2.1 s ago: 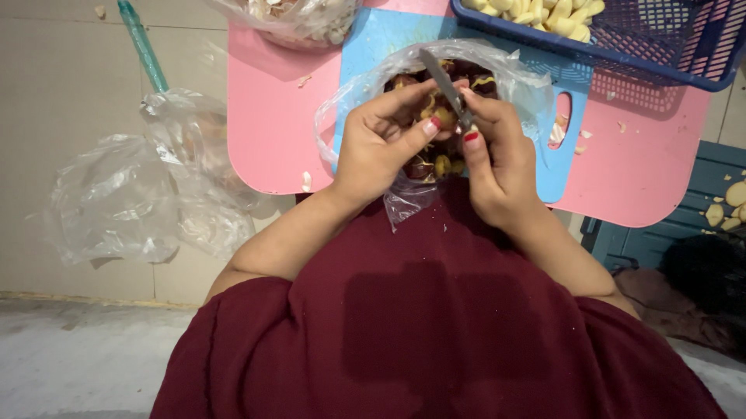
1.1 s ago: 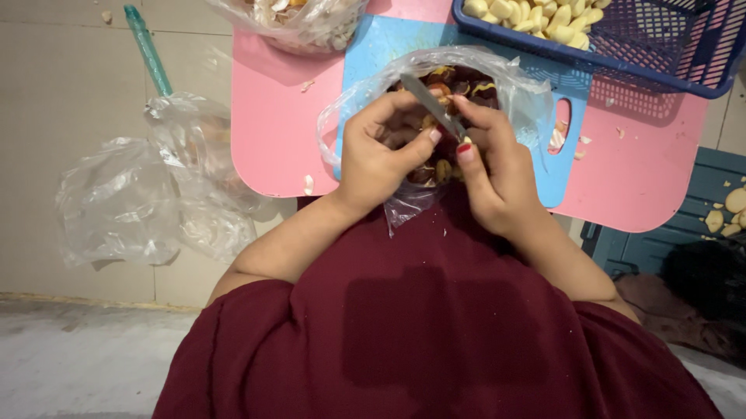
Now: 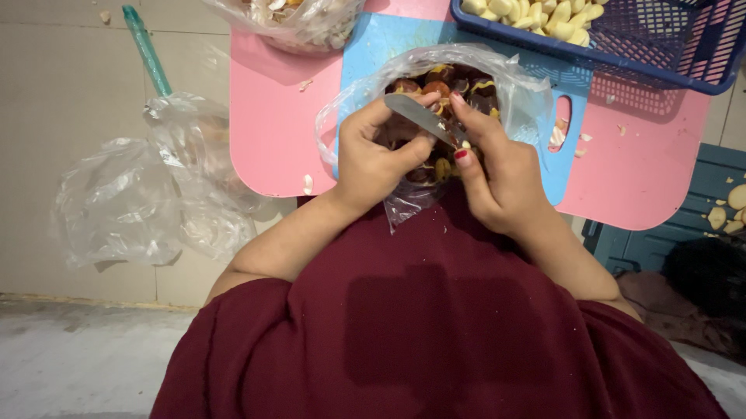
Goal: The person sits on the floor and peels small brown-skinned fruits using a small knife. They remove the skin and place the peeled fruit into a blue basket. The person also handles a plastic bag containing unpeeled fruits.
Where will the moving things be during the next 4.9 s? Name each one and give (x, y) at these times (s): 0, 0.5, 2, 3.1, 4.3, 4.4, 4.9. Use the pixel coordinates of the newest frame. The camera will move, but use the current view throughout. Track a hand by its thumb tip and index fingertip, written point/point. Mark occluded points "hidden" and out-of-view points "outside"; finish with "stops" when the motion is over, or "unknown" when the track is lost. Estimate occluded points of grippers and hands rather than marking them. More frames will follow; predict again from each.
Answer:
small knife: (436, 126) (439, 124) (449, 101) (442, 124) (444, 106) (441, 104) (442, 123)
small brown-skinned yellow fruit: (437, 119) (441, 119) (437, 119) (436, 116) (432, 111) (431, 110) (432, 103)
left hand: (429, 139)/(432, 97) (434, 139)/(438, 104) (437, 133)/(435, 97) (436, 136)/(430, 102) (435, 127)/(417, 102) (433, 127)/(415, 103) (427, 121)/(419, 90)
right hand: (462, 149)/(460, 98) (467, 152)/(461, 101) (471, 136)/(463, 110) (464, 151)/(464, 102) (463, 137)/(460, 95) (462, 137)/(459, 97) (465, 151)/(468, 94)

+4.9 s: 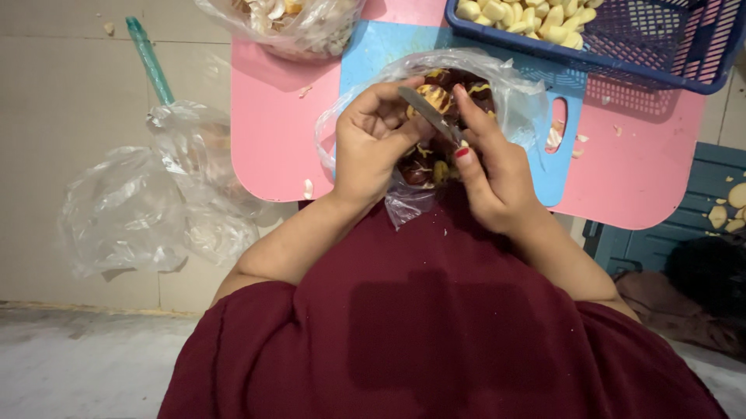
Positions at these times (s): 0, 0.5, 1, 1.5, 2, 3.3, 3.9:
small knife: (441, 122) (442, 111) (448, 104) (440, 114) (440, 100) (497, 109) (443, 132)
left hand: (426, 120)/(417, 90) (432, 129)/(418, 93) (440, 133)/(429, 100) (432, 123)/(421, 85) (435, 125)/(417, 92) (420, 119)/(431, 70) (429, 138)/(428, 89)
right hand: (464, 150)/(466, 93) (462, 140)/(461, 96) (467, 137)/(464, 97) (466, 146)/(466, 90) (460, 132)/(456, 94) (476, 138)/(490, 105) (467, 154)/(458, 105)

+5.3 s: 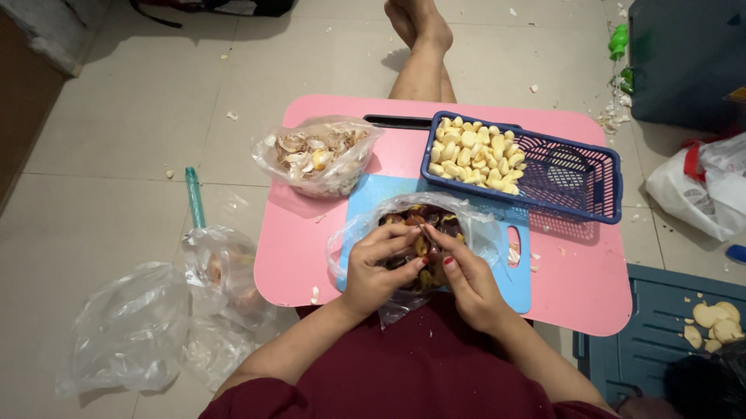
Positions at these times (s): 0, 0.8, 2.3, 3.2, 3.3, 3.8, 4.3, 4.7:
small knife: (434, 244) (438, 243) (417, 246) (414, 257) (414, 253) (430, 239) (411, 254) (411, 251)
small brown-skinned yellow fruit: (421, 246) (423, 244) (411, 235) (411, 239) (411, 238) (413, 241) (411, 233) (410, 232)
left hand: (421, 262)/(420, 232) (418, 256)/(425, 233) (408, 255)/(406, 225) (409, 260)/(407, 226) (410, 258)/(407, 227) (409, 260)/(406, 225) stops
right hand: (448, 259)/(430, 230) (452, 249)/(435, 230) (434, 263)/(424, 234) (435, 269)/(424, 234) (435, 269)/(424, 235) (443, 263)/(435, 237) (433, 270)/(427, 234) (431, 268)/(423, 233)

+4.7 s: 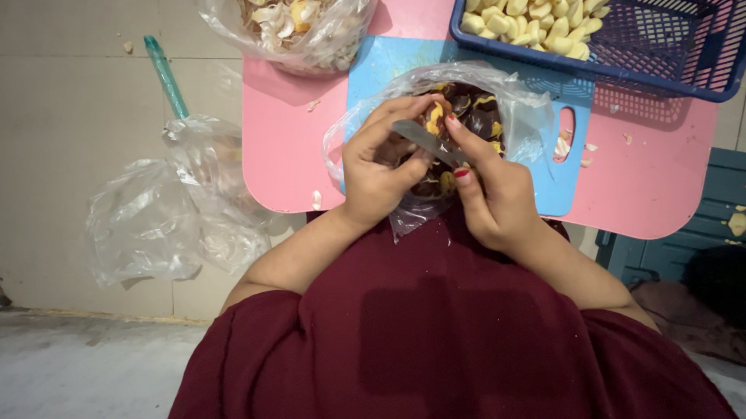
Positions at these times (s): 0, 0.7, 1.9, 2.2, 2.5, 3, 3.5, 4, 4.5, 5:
small knife: (436, 145) (443, 141) (449, 128) (442, 147) (440, 140) (441, 133) (450, 124) (458, 116) (437, 139) (436, 145)
small brown-skinned yellow fruit: (436, 119) (440, 123) (437, 127) (438, 117) (437, 117) (436, 119) (439, 131) (448, 137) (438, 120) (437, 123)
right hand: (462, 167)/(455, 121) (467, 163)/(456, 127) (466, 157)/(459, 110) (469, 167)/(468, 113) (462, 162)/(457, 117) (460, 156)/(458, 114) (467, 154)/(464, 109) (475, 150)/(472, 115) (464, 160)/(469, 108) (461, 163)/(458, 117)

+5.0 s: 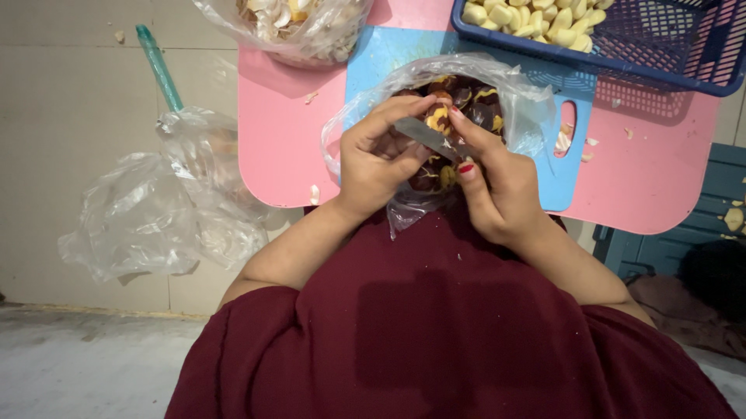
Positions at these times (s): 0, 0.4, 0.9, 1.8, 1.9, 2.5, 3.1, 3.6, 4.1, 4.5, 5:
small knife: (438, 143) (442, 138) (445, 140) (473, 113) (477, 108) (434, 136) (436, 135) (440, 140) (469, 132) (442, 136) (444, 133)
small brown-skinned yellow fruit: (439, 121) (443, 122) (446, 124) (455, 140) (453, 135) (437, 123) (441, 128) (442, 130) (438, 120) (442, 123) (443, 125)
left hand: (429, 148)/(430, 100) (434, 151)/(436, 107) (436, 155)/(439, 110) (437, 156)/(448, 118) (434, 149)/(446, 114) (430, 147)/(432, 98) (433, 151)/(435, 116) (431, 149)/(437, 110) (433, 136)/(432, 93) (433, 140)/(437, 114) (438, 147)/(440, 118)
right hand: (463, 161)/(460, 115) (465, 158)/(463, 121) (465, 160)/(467, 118) (488, 144)/(485, 128) (491, 141)/(486, 127) (462, 156)/(460, 101) (463, 153)/(459, 112) (468, 157)/(461, 108) (479, 146)/(471, 99) (466, 155)/(470, 110) (468, 153)/(466, 112)

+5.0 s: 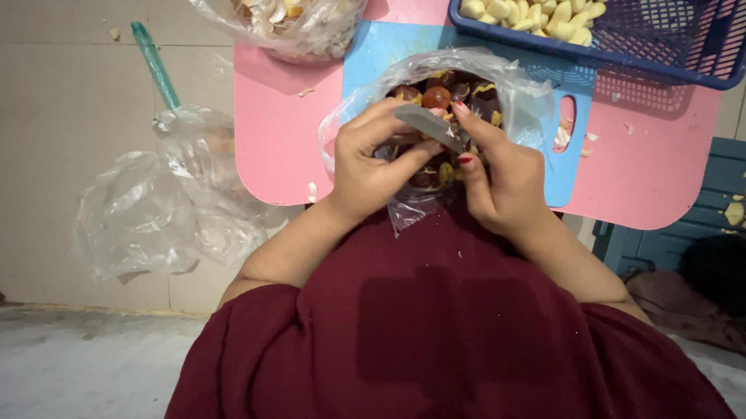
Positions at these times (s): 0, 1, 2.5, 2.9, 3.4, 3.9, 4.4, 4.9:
small knife: (442, 132) (455, 124) (472, 110) (452, 124) (445, 121) (447, 121) (450, 131) (459, 133)
small brown-skinned yellow fruit: (441, 123) (439, 134) (426, 102) (428, 100) (435, 107) (436, 117) (440, 130) (444, 142)
left hand: (435, 146)/(437, 117) (436, 148)/(434, 122) (418, 122)/(417, 87) (421, 126)/(410, 83) (431, 134)/(416, 94) (433, 142)/(426, 100) (436, 154)/(440, 111) (437, 163)/(449, 111)
right hand: (466, 151)/(464, 111) (476, 148)/(470, 115) (489, 137)/(476, 98) (475, 151)/(478, 100) (466, 148)/(463, 103) (469, 146)/(465, 113) (472, 154)/(465, 118) (484, 155)/(472, 128)

